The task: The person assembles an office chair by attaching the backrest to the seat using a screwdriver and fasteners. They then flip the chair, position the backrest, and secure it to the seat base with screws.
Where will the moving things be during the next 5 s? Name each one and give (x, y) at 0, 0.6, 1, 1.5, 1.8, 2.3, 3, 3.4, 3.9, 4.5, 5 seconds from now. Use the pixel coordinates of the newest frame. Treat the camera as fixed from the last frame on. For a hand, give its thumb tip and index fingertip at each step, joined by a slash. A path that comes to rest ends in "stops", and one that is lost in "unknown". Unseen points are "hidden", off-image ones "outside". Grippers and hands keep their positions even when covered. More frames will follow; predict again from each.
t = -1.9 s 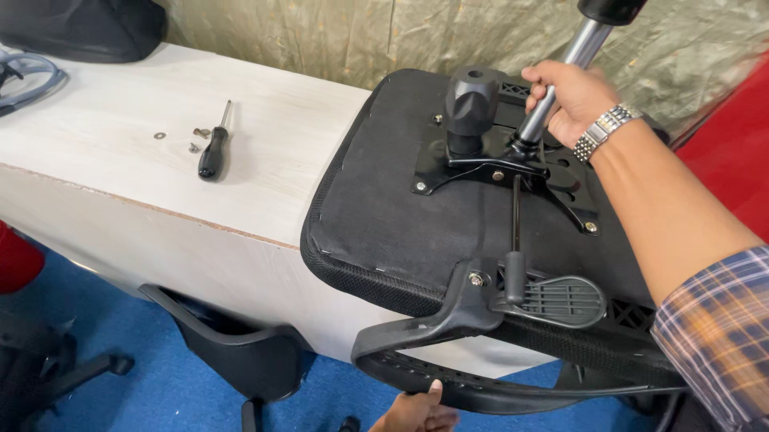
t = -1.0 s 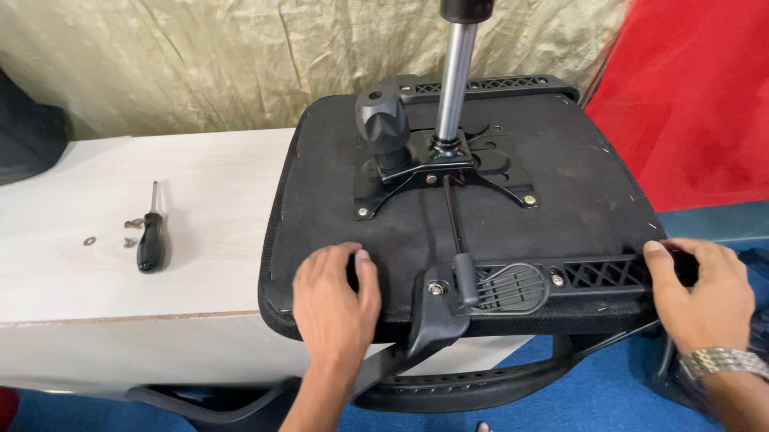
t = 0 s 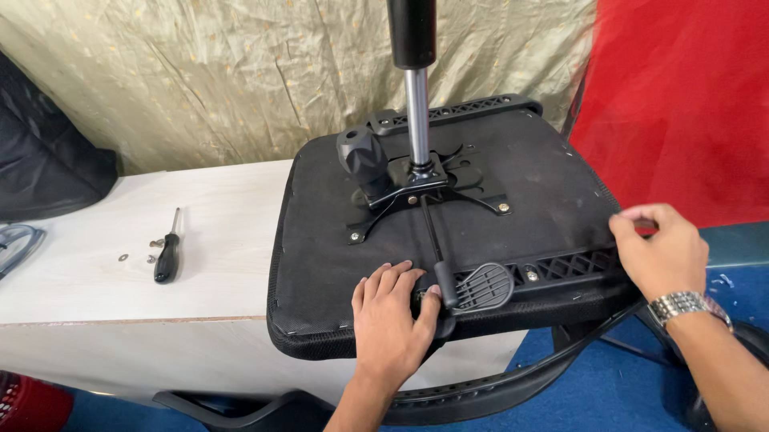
left hand: (431, 290)/(419, 273) (459, 222)/(454, 208) (446, 239)/(465, 213) (446, 240)/(470, 220) (446, 241)/(471, 221) (437, 219)/(445, 226) (431, 220)/(436, 219) (426, 216)/(436, 218) (433, 223)/(441, 232) (297, 300)/(275, 320) (296, 299)/(277, 324)
right hand: (618, 219)/(626, 219) outside outside outside outside (625, 229)/(649, 225) (641, 236)/(630, 248) (638, 238)/(631, 249) (646, 226)/(631, 235) (642, 231)/(631, 244) (639, 225)/(629, 234)

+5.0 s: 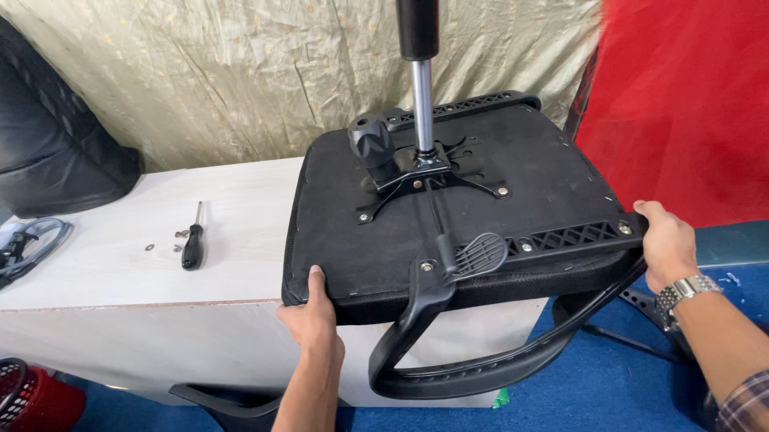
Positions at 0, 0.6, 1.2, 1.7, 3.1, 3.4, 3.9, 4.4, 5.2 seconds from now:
left hand: (317, 268)/(300, 294) (311, 258)/(289, 282) (309, 262)/(294, 277) (317, 258)/(280, 287) (315, 265)/(279, 293) (361, 267)/(348, 257) (391, 287)/(387, 269) (318, 282)/(318, 273) (202, 262)/(184, 259)
right hand: (641, 200)/(632, 210) (643, 210)/(635, 223) (639, 203)/(622, 216) (641, 212)/(627, 219) (642, 211)/(646, 223) (582, 222)/(600, 216) (498, 238)/(470, 266) (395, 238)/(401, 228) (295, 263)/(304, 232)

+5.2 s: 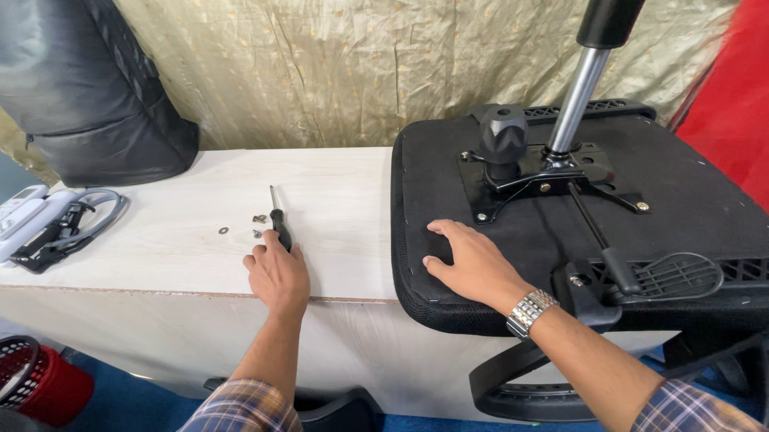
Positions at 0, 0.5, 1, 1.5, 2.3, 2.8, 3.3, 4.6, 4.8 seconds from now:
black-handled screwdriver: (278, 220) (344, 184) (551, 159) (625, 179) (618, 177) (617, 174) (643, 196) (635, 195) (645, 202)
left hand: (297, 250)/(277, 245) (356, 184)/(332, 168) (522, 176)/(500, 146) (561, 270)/(562, 268) (593, 268)/(580, 261) (587, 277)/(576, 259) (577, 287)/(578, 262) (599, 279)/(590, 271) (601, 281)/(591, 273)
right hand: (429, 262)/(434, 228) (425, 243)/(432, 192) (526, 160)/(527, 149) (599, 138)/(601, 165) (602, 133)/(616, 161) (603, 135)/(620, 162) (637, 142)/(654, 181) (675, 98)/(676, 134) (684, 104)/(693, 142)

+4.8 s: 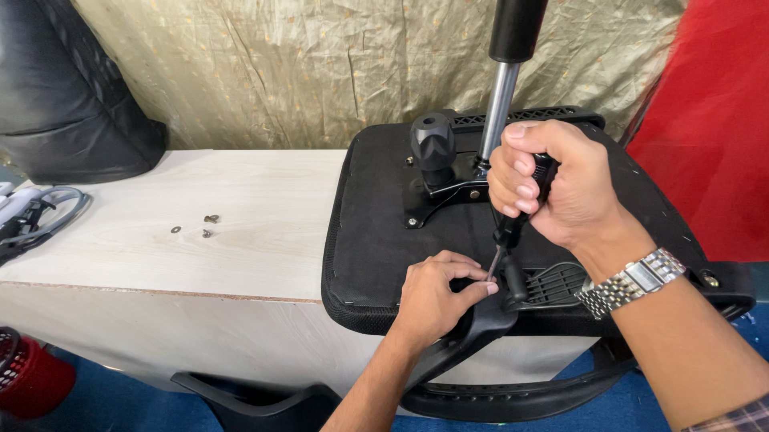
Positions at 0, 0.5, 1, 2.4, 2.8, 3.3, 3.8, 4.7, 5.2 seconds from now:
black-handled screwdriver: (515, 214) (512, 211) (501, 204) (498, 209) (503, 203) (507, 202) (502, 202) (516, 211) (514, 216)
left hand: (492, 287)/(488, 279) (496, 307)/(487, 264) (488, 288)/(484, 280) (528, 221)/(520, 243) (531, 212)/(522, 235) (529, 210)/(515, 229) (519, 205)/(511, 236) (525, 212)/(515, 232) (525, 213)/(518, 238)
right hand: (519, 124)/(529, 160) (516, 114)/(515, 151) (506, 115)/(496, 148) (496, 112)/(495, 159) (502, 110)/(495, 152) (519, 104)/(502, 144) (492, 99)/(486, 145) (481, 115)/(521, 155) (472, 126)/(518, 157)

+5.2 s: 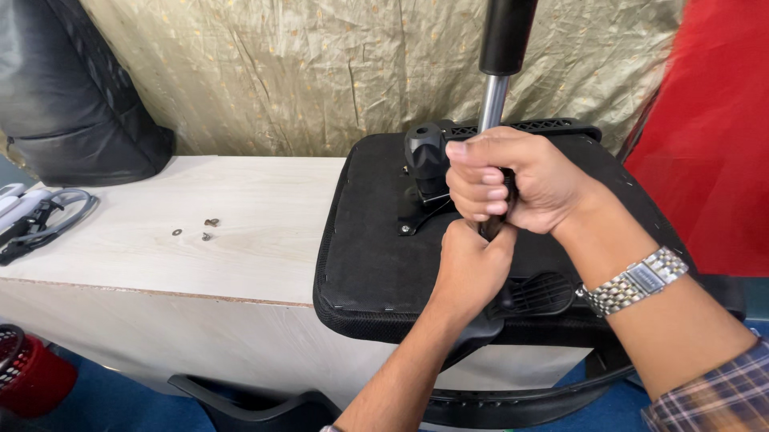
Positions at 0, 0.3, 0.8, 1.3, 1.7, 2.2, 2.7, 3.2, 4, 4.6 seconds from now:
black-handled screwdriver: (493, 223) (483, 215) (485, 216) (481, 214) (489, 210) (483, 219) stops
right hand: (446, 136)/(491, 166) (450, 128)/(471, 166) (448, 129)/(466, 164) (457, 134)/(467, 160) (466, 119)/(482, 148) (441, 149)/(471, 172) (440, 142)/(472, 166) (444, 137)/(472, 164) (456, 125)/(481, 160) (466, 114)/(468, 153)

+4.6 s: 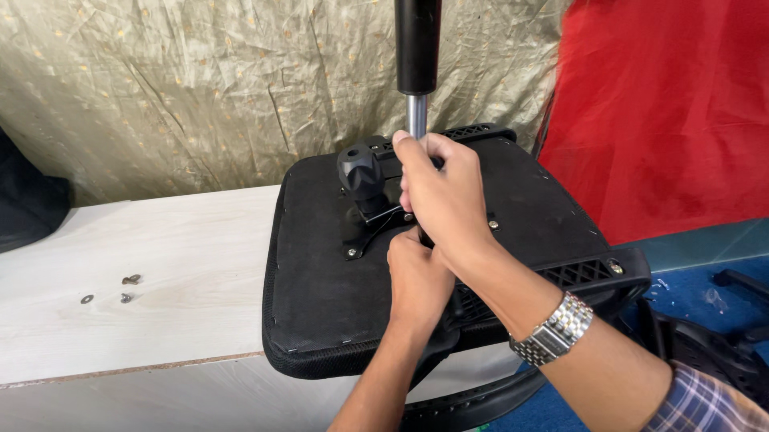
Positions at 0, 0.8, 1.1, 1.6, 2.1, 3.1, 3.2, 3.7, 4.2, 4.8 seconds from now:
right hand: (400, 139)/(407, 177) (393, 159)/(429, 193) (400, 151)/(408, 184) (389, 164)/(405, 197) (388, 158)/(409, 200) (390, 147)/(408, 195) (380, 150)/(405, 200) (402, 136)/(394, 174) (394, 141)/(402, 183) (381, 159)/(397, 194)

